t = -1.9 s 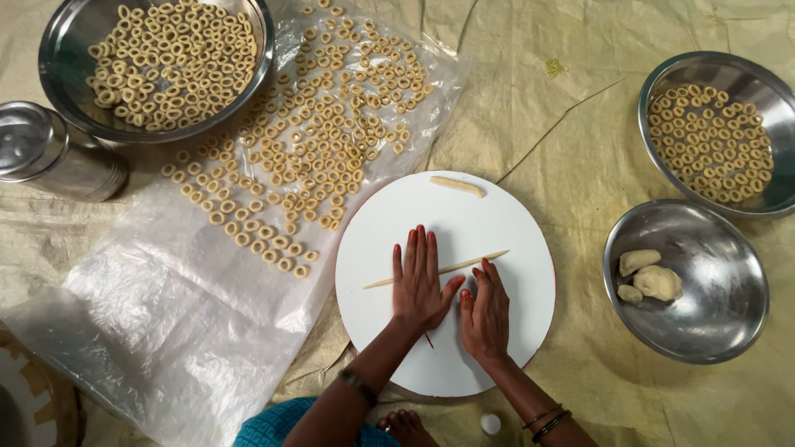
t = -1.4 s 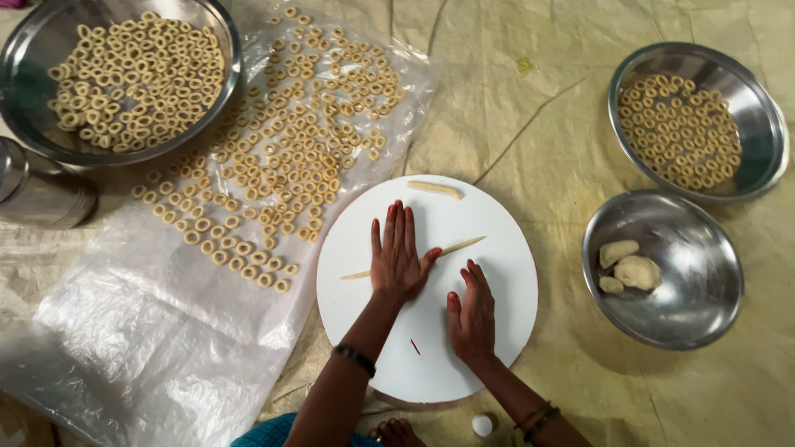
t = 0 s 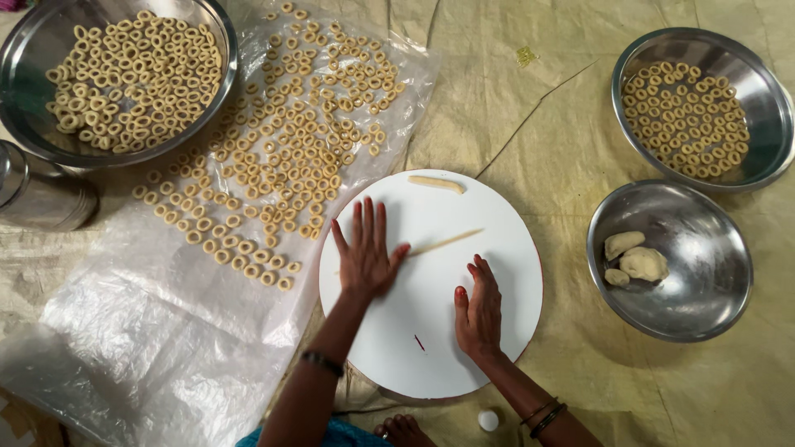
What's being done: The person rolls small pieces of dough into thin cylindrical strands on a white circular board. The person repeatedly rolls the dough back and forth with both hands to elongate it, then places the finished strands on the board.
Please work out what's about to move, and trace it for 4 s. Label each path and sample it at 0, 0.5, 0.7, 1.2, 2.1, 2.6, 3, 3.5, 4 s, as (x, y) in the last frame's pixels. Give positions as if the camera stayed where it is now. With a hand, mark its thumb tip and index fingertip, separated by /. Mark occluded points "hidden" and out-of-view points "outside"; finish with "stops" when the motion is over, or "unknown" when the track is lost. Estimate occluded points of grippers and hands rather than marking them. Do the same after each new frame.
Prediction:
long thin dough strand: (409, 253) (413, 274) (413, 275) (409, 260) (407, 263) (416, 291) (418, 271) (421, 281) (424, 275)
left hand: (408, 244)/(378, 204) (414, 290)/(391, 243) (414, 288)/(390, 241) (468, 228)/(432, 191) (471, 240)/(439, 200) (493, 279)/(469, 236) (498, 241)/(467, 198) (505, 262)/(478, 217) (521, 260)/(497, 217)
right hand: (461, 289)/(472, 265) (461, 290)/(473, 267) (461, 291)/(473, 267) (472, 289)/(486, 265) (495, 287)/(511, 264) (510, 282)/(528, 262) (511, 283)/(538, 261) (515, 282)/(536, 261) (521, 289)/(538, 264)

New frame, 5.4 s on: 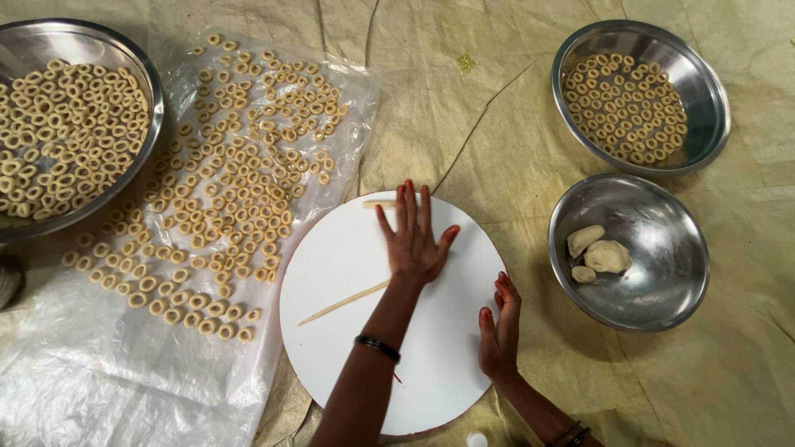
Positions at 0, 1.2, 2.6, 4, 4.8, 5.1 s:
long thin dough strand: (381, 286) (392, 322) (382, 303) (381, 278) (381, 281) (390, 306)
left hand: (459, 230)/(425, 190) (478, 319)/(452, 267) (438, 283)/(406, 238) (477, 239)/(448, 195) (474, 238)/(448, 198) (488, 285)/(469, 239)

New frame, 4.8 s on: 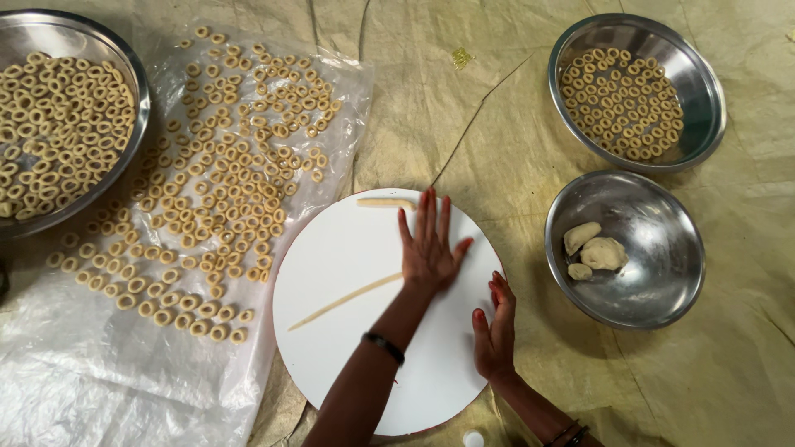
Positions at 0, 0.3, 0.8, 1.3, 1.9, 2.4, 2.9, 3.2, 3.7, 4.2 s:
long thin dough strand: (376, 283) (385, 308) (379, 286) (375, 284) (375, 305) (374, 291) (367, 285) (366, 290) (364, 282) (377, 307)
left hand: (470, 239)/(445, 198) (485, 287)/(466, 240) (476, 250)/(451, 205) (469, 237)/(442, 194) (469, 282)/(441, 235) (457, 258)/(427, 213) (448, 243)/(418, 199) (432, 255)/(399, 213) (424, 234)/(387, 196) (454, 303)/(425, 253)

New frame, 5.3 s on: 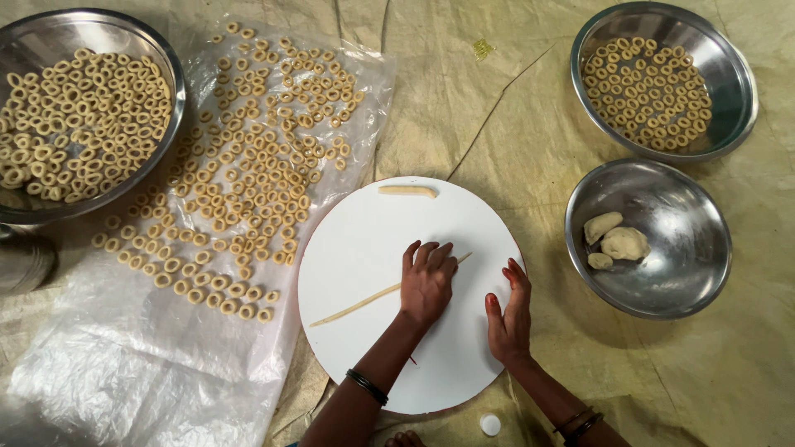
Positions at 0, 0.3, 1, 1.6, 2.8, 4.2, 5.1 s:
long thin dough strand: (393, 288) (400, 286) (408, 283) (396, 257) (406, 287) (389, 258) (386, 257)
left hand: (451, 268)/(451, 261) (459, 260)/(460, 256) (452, 268)/(419, 227) (426, 217)/(388, 182) (439, 286)/(407, 237) (393, 228)/(355, 188) (379, 244)/(341, 205)
right hand: (490, 294)/(511, 264) (489, 294)/(511, 264) (488, 292)/(509, 264) (491, 293)/(509, 264) (489, 294)/(509, 266) (472, 265)/(488, 243) (471, 263)/(487, 242)

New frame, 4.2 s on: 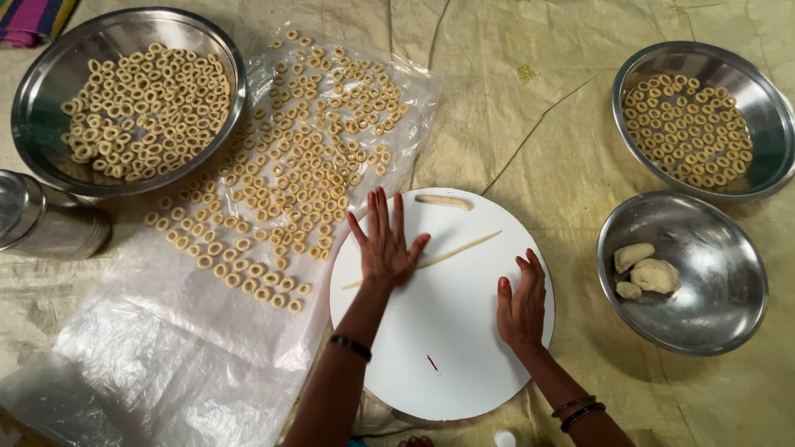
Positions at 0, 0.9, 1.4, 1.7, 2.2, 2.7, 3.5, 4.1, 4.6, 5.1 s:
long thin dough strand: (421, 264) (418, 264) (416, 258) (417, 261) (414, 257) (421, 281) (421, 269) (414, 246) (428, 282) (418, 248)
left hand: (428, 236)/(395, 195) (413, 250)/(380, 210) (405, 236)/(370, 198) (408, 248)/(378, 206) (400, 235)/(368, 198) (415, 289)/(391, 242) (434, 271)/(406, 228) (432, 215)/(391, 185) (483, 303)/(448, 257) (460, 230)/(423, 195)

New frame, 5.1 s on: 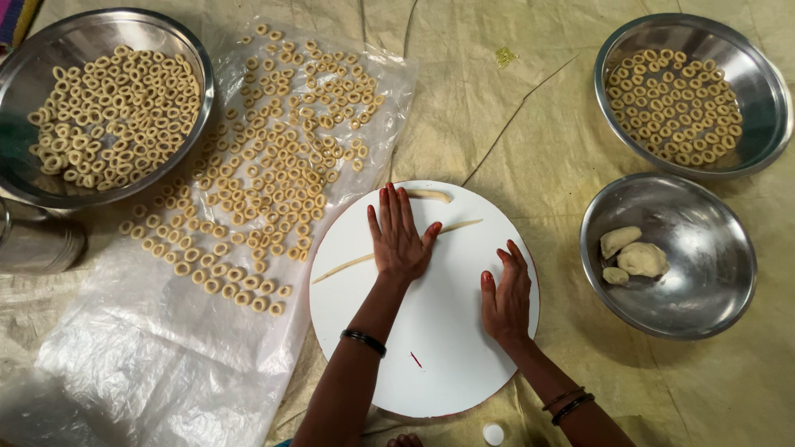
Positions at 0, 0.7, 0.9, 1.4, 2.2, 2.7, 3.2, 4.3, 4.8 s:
long thin dough strand: (396, 246) (404, 271) (402, 267) (405, 274) (403, 266) (407, 282) (403, 266) (402, 274) (402, 277)
left hand: (439, 225)/(399, 191) (462, 230)/(425, 193) (459, 226)/(424, 189) (467, 244)/(435, 204) (492, 222)/(464, 181) (506, 260)/(484, 213) (430, 238)/(395, 202) (432, 260)/(400, 216) (406, 271)/(376, 226)
right hand: (487, 274)/(500, 250) (488, 274)/(502, 251) (489, 274)/(502, 250) (492, 272)/(506, 249) (505, 272)/(525, 245) (502, 272)/(522, 246) (499, 273)/(523, 248) (496, 276)/(518, 249) (496, 275)/(516, 252)

